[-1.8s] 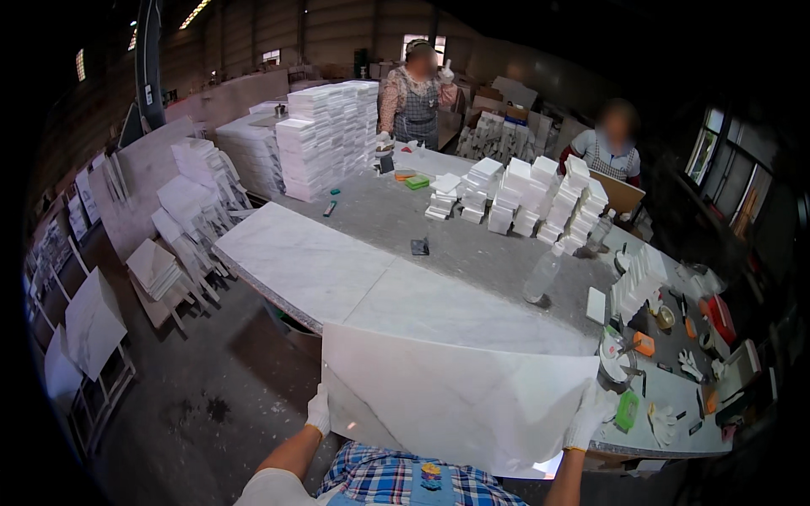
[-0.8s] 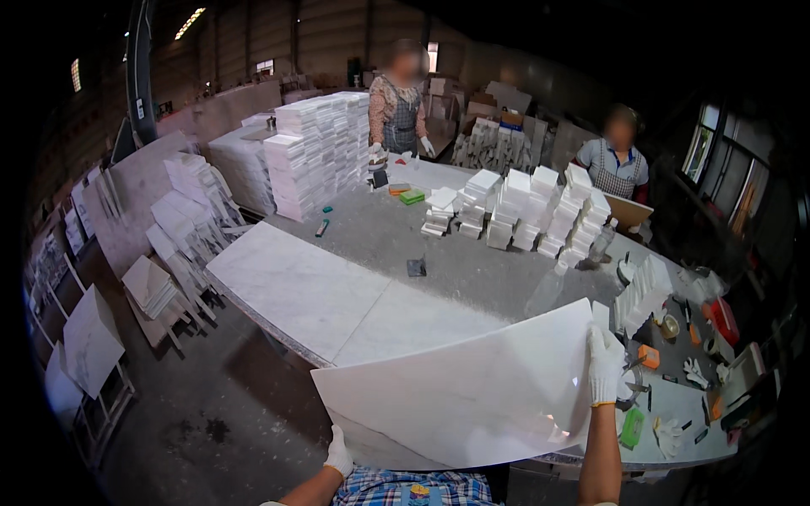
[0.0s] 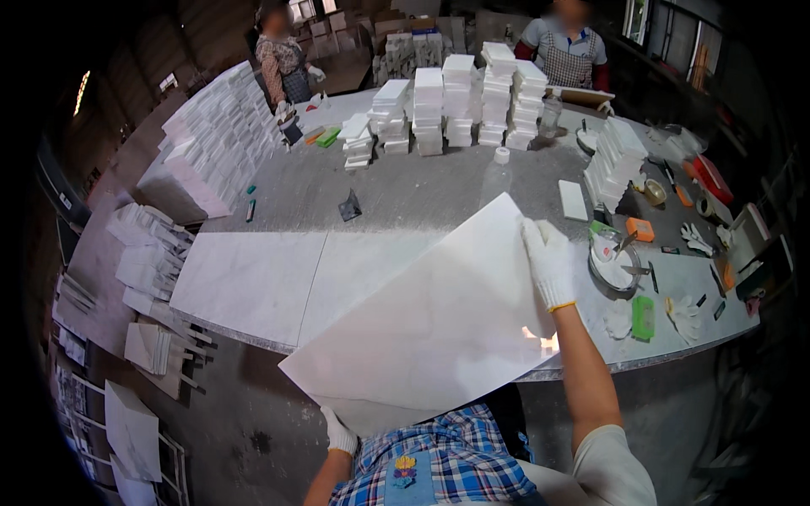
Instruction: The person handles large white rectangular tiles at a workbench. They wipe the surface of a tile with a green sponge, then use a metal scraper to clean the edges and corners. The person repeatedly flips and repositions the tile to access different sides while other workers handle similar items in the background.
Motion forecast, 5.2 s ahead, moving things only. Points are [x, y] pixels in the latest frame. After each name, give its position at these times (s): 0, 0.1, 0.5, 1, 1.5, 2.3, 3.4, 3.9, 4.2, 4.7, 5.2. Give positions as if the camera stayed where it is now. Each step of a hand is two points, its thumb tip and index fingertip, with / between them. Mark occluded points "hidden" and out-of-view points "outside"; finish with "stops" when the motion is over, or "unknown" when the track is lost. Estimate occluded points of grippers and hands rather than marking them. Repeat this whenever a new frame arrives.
right hand: [526, 224]/[528, 237] [526, 229]/[529, 243] [533, 253]/[539, 261] [546, 289]/[558, 285] [547, 294]/[556, 297] [555, 299]/[559, 299] [559, 300]/[559, 307] stops

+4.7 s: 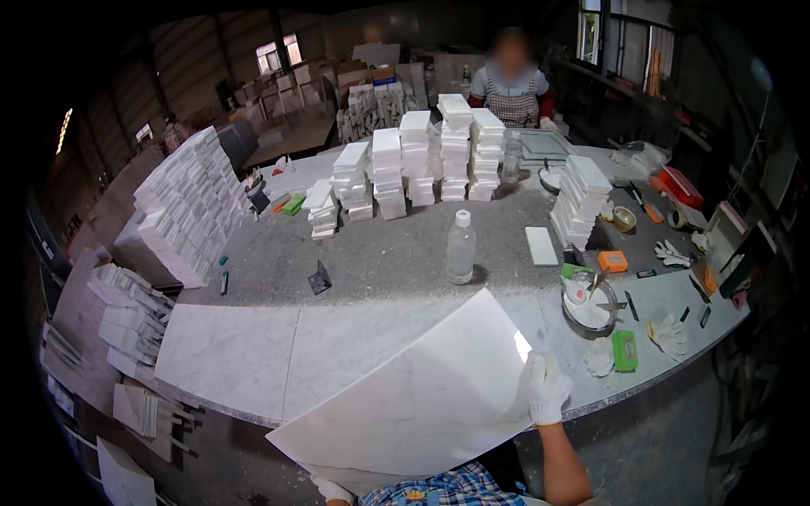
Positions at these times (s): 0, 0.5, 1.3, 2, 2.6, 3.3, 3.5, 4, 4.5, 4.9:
large white marble tile: [411, 400] [412, 401] [421, 404] [421, 414] [450, 417] [435, 407] [425, 400] [429, 379] [417, 365] [422, 364]
left hand: [309, 467]/[326, 456] [311, 463]/[329, 452] [317, 469]/[333, 459] [328, 457]/[337, 446] [372, 449]/[383, 434] [338, 458]/[355, 441] [340, 462]/[360, 447] [343, 466]/[364, 453] [339, 471]/[363, 459] [324, 477]/[345, 464]
right hand: [537, 357]/[538, 356] [536, 358]/[538, 358] [537, 351]/[537, 348] [545, 380]/[543, 377] [559, 397]/[577, 393] [487, 377]/[512, 367] [464, 360]/[484, 352] [446, 313]/[462, 308] [441, 276]/[461, 283] [450, 276]/[471, 284]

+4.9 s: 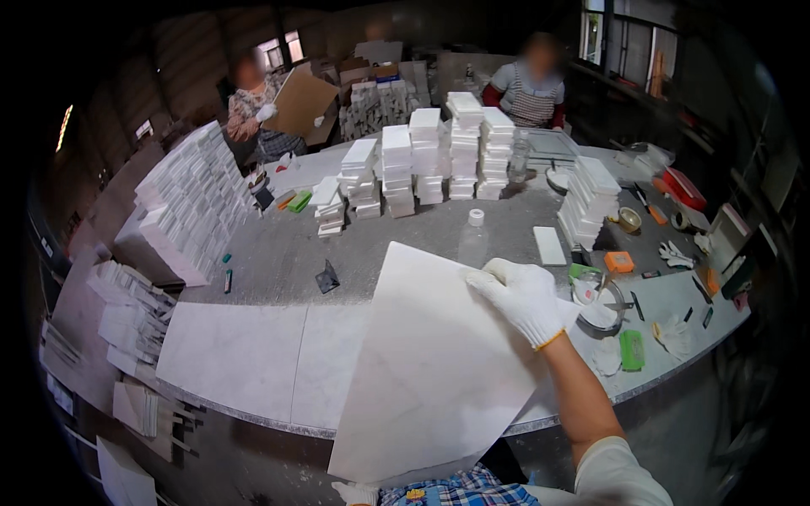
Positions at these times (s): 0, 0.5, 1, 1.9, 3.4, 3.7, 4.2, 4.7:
large white marble tile: [433, 364] [430, 372] [433, 374] [437, 364] [463, 379] [455, 368] [428, 373] [417, 373]
left hand: [330, 477]/[351, 464] [321, 453]/[321, 454] [362, 412]/[336, 400] [362, 403]/[341, 392] [384, 366]/[375, 359] [379, 356]/[370, 362] [350, 359]/[351, 366] [343, 352]/[342, 354]
right hand: [469, 276]/[488, 284] [472, 276]/[493, 285] [488, 286]/[505, 264] [539, 362]/[538, 347] [523, 418]/[532, 398] [529, 400]/[531, 386] [519, 376]/[515, 370] [514, 373]/[508, 365]

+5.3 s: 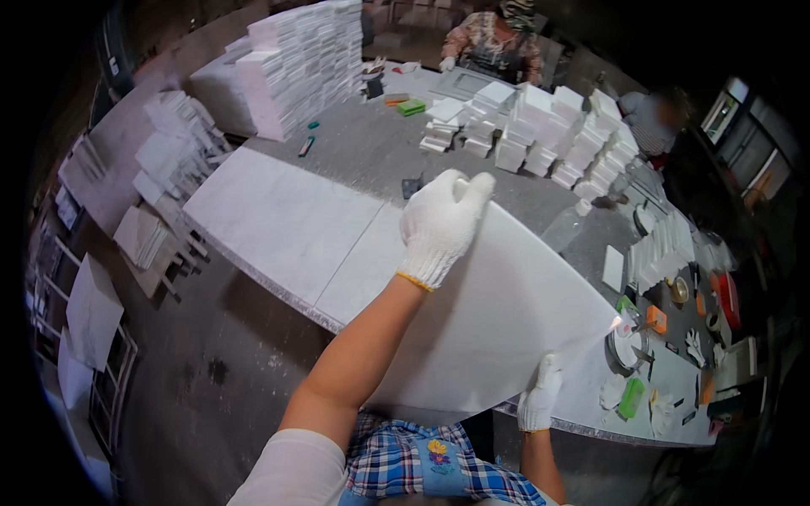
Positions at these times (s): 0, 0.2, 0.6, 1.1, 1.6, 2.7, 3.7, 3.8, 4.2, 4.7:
large white marble tile: [481, 323] [486, 322] [488, 321] [480, 320] [477, 318] [463, 311] [491, 309] [488, 309] [480, 314] [482, 317]
flat metal scraper blade: [643, 355] [643, 355] [643, 355] [643, 355] [632, 350] [612, 342] [626, 312] [628, 294] [578, 207] [502, 196]
left hand: [486, 179]/[459, 193] [473, 174]/[456, 194] [466, 166]/[461, 188] [442, 167]/[442, 157] [437, 167]/[430, 150] [403, 167]/[408, 163] [444, 183]/[450, 190] [448, 185]/[450, 190] [473, 192]/[475, 186] [478, 199]/[477, 190]
right hand: [549, 357]/[545, 345] [546, 356]/[545, 345] [569, 365]/[570, 353] [634, 368]/[643, 359] [643, 355]/[643, 356] [622, 346]/[620, 349] [636, 324]/[633, 323] [637, 305]/[633, 305] [599, 219]/[592, 221] [528, 198]/[518, 201]

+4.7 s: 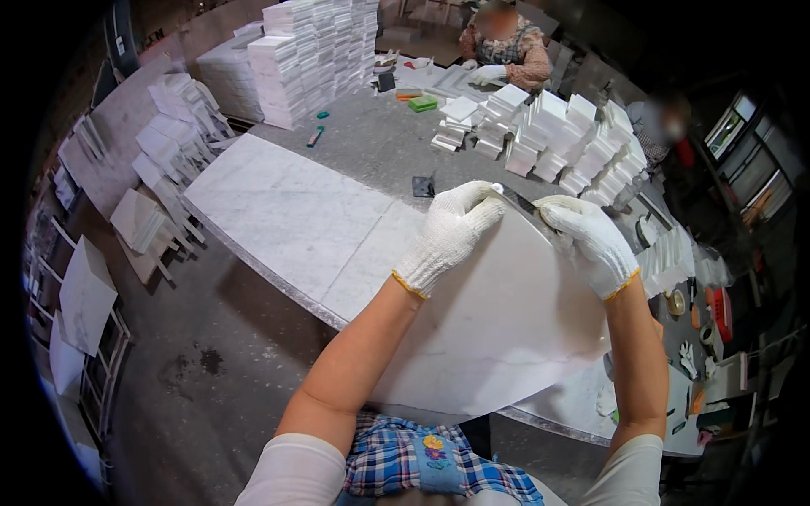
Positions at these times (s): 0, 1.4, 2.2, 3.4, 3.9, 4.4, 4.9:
large white marble tile: [496, 323] [492, 324] [491, 322] [479, 327] [485, 325] stops
flat metal scraper blade: [521, 202] [515, 194] [538, 222] [561, 200] [552, 209] [533, 218] [516, 202]
right hand: [548, 207]/[537, 209] [543, 209]/[537, 201] [528, 206]/[517, 207] [578, 224]/[583, 202] [566, 224]/[556, 222] [526, 207]/[515, 210] [539, 203]/[529, 208]

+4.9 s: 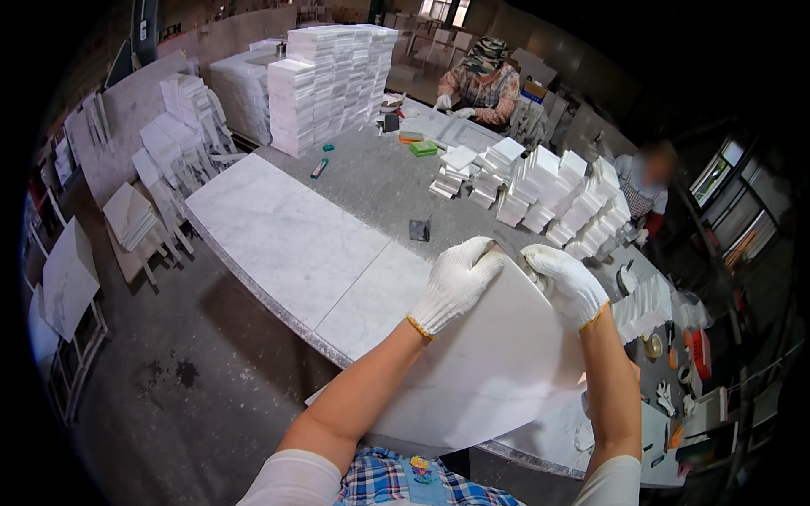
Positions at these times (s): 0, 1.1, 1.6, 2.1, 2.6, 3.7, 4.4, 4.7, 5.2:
flat metal scraper blade: [511, 253] [517, 240] [520, 266] [504, 259] [533, 255] [542, 255] [534, 256] [533, 257] [540, 257]
left hand: [498, 256]/[493, 246] [499, 253]/[493, 248] [501, 273]/[495, 255] [499, 270]/[497, 258] [494, 269]/[483, 264] [487, 258]/[468, 269] stops
right hand: [532, 255]/[522, 258] [538, 253]/[529, 257] [539, 271]/[542, 261] [534, 285]/[530, 270] [550, 276]/[550, 271] [548, 272]/[553, 261] [548, 272]/[543, 274] [548, 271]/[544, 274] [550, 273]/[547, 267]

